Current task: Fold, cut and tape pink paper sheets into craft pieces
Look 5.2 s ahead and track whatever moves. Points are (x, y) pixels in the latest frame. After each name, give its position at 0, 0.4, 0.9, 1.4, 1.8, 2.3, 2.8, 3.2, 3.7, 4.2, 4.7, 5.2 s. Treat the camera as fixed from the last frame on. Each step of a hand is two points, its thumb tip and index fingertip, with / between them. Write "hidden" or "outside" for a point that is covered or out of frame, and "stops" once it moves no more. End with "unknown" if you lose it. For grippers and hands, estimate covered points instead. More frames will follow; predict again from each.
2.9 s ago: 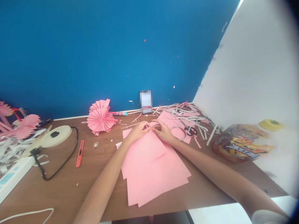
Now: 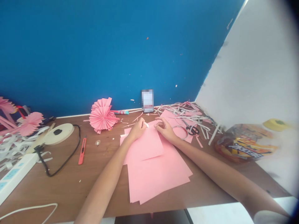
pink half sheet with taped edge: (143, 143) (145, 139) (148, 134) (149, 131) (149, 129) (148, 128) (148, 137) (146, 144) (142, 152) (143, 149) (143, 150) (145, 152)
white tape backing strip: (147, 125) (144, 121) (137, 118) (122, 121) (122, 122) (121, 123) stops
plain pink half sheet: (176, 125) (176, 125) (176, 125) (176, 125) (176, 125) (176, 125) (176, 125) (176, 125) (176, 125) (176, 125) (181, 126) (186, 101)
left hand: (144, 124)/(143, 125) (141, 121)/(141, 122) (132, 112)/(132, 116) (116, 116)/(115, 117) (114, 118)/(114, 115) (133, 117)/(135, 112) (140, 127)/(144, 119) (142, 138)/(147, 127) (137, 143)/(139, 139) (138, 142)/(142, 138) (140, 141)/(143, 132) (170, 138)/(167, 141)
right hand: (156, 125)/(156, 119) (158, 126)/(158, 119) (164, 121)/(166, 116) (167, 120)/(169, 115) (166, 120)/(166, 115) (167, 119)/(166, 115) (161, 122)/(159, 118) (158, 124)/(156, 120) (161, 128)/(157, 121) (160, 127)/(159, 120) (165, 121)/(164, 121) (199, 89)/(194, 94)

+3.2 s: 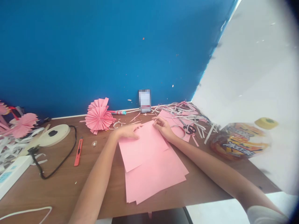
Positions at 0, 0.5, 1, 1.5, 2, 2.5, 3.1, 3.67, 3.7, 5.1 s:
pink half sheet with taped edge: (143, 144) (139, 152) (140, 150) (140, 151) (141, 153) (145, 154) (147, 153) stops
plain pink half sheet: (174, 124) (174, 124) (174, 124) (176, 126) (180, 101) (180, 97) (168, 112) (170, 119) stops
left hand: (138, 138)/(144, 127) (134, 143)/(136, 139) (135, 142)/(139, 138) (137, 141)/(140, 132) (166, 138)/(164, 141) (158, 125)/(159, 129) (163, 136)/(166, 138) (135, 132)/(135, 127) (135, 132)/(135, 126) (138, 135)/(135, 128)
right hand: (154, 124)/(152, 120) (158, 128)/(154, 121) (157, 127)/(156, 120) (162, 121)/(161, 121) (194, 89)/(189, 94) (192, 95)/(191, 97) (166, 108)/(166, 111) (156, 137)/(153, 129) (156, 139)/(153, 129) (154, 151)/(143, 132)

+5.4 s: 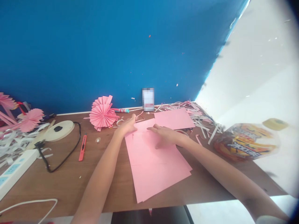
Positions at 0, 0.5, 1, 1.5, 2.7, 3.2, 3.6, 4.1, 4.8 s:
pink half sheet with taped edge: (152, 148) (155, 143) (158, 138) (160, 142) (160, 142) (155, 138) (152, 137) (167, 144) (167, 144)
full pink paper sheet: (155, 168) (136, 142) (117, 100) (130, 99) (147, 122) (141, 116) (130, 111) (143, 118) (141, 128)
left hand: (136, 130)/(136, 121) (124, 114)/(126, 113) (91, 99)/(89, 94) (99, 98)/(97, 95) (146, 115)/(144, 112) (139, 116)/(138, 111) (125, 110)/(125, 105) (136, 119)/(139, 109) (139, 123)/(141, 115)
right hand: (158, 148)/(148, 130) (158, 144)/(151, 128) (158, 138)/(155, 121) (159, 129)/(153, 113) (157, 115)/(149, 115) (156, 124)/(156, 128) (156, 132)/(152, 131) (157, 116)/(153, 114) (174, 109)/(173, 108)

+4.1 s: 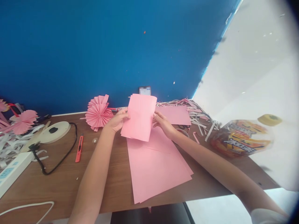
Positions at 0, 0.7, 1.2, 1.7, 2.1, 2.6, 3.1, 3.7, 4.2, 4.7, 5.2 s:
full pink paper sheet: (139, 117) (137, 127) (139, 127) (142, 123) (147, 125) (148, 125) (149, 124) (149, 124) (148, 123) (141, 136) (148, 129)
left hand: (132, 118)/(136, 108) (136, 123)/(139, 114) (137, 121)/(139, 112) (138, 118)/(140, 110) (145, 114)/(145, 112) (145, 115)/(146, 114) (146, 113)/(146, 112) (144, 112)/(145, 114) (143, 112)/(143, 110) (144, 120)/(142, 123) (144, 118)/(140, 122)
right hand: (154, 114)/(150, 113) (171, 107)/(171, 106) (169, 109)/(171, 105) (156, 113)/(152, 111) (154, 120)/(154, 113) (154, 120)/(154, 113) (154, 121)/(154, 113) (155, 120)/(155, 113) (154, 121)/(155, 112) (156, 112)/(153, 113) (158, 111)/(158, 114)

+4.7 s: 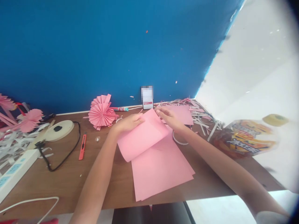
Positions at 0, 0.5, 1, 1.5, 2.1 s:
full pink paper sheet: (143, 135) (149, 128) (148, 120) (150, 116) (147, 115)
left hand: (145, 119)/(144, 122) (145, 117)/(141, 121) (140, 111)/(138, 115) (139, 108)/(137, 113) (136, 108)/(135, 113)
right hand: (157, 111)/(154, 112) (160, 110)/(159, 113) (162, 108)/(162, 109) (157, 115)/(154, 112) (161, 109)/(157, 118)

